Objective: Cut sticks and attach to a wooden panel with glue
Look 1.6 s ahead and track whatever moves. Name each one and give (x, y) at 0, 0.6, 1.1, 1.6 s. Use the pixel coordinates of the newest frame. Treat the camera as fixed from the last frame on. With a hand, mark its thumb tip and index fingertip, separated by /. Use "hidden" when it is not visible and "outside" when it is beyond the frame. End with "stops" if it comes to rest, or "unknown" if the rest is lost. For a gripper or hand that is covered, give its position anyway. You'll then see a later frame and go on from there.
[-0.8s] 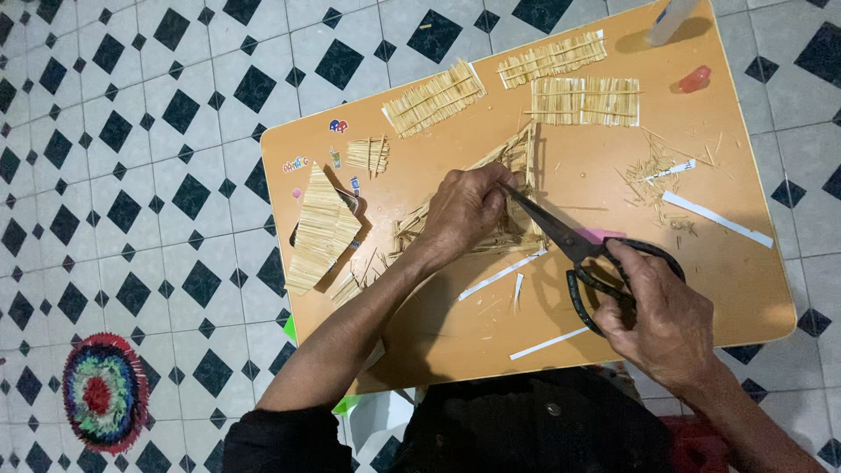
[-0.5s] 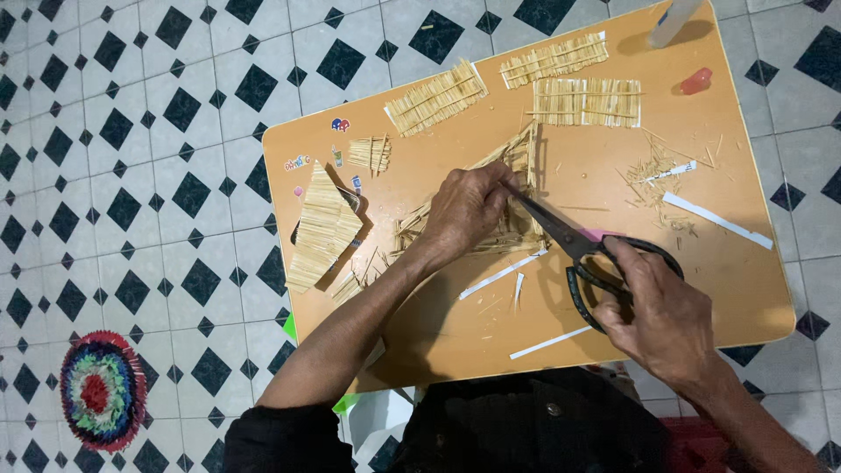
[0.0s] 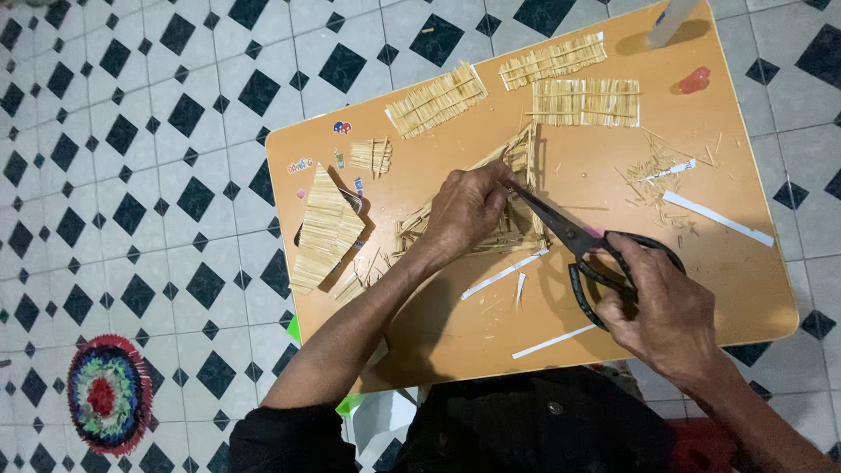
black scissors: (590, 247) (642, 256) (637, 270) (598, 269)
thin wooden stick: (505, 181) (520, 191) (515, 184) (511, 191)
left hand: (492, 193)/(512, 187) (508, 188)/(516, 194) (506, 189)/(515, 193) (494, 199)/(521, 188)
right hand: (615, 297)/(614, 236) (662, 303)/(677, 252) (661, 316)/(673, 266) (628, 313)/(629, 261)

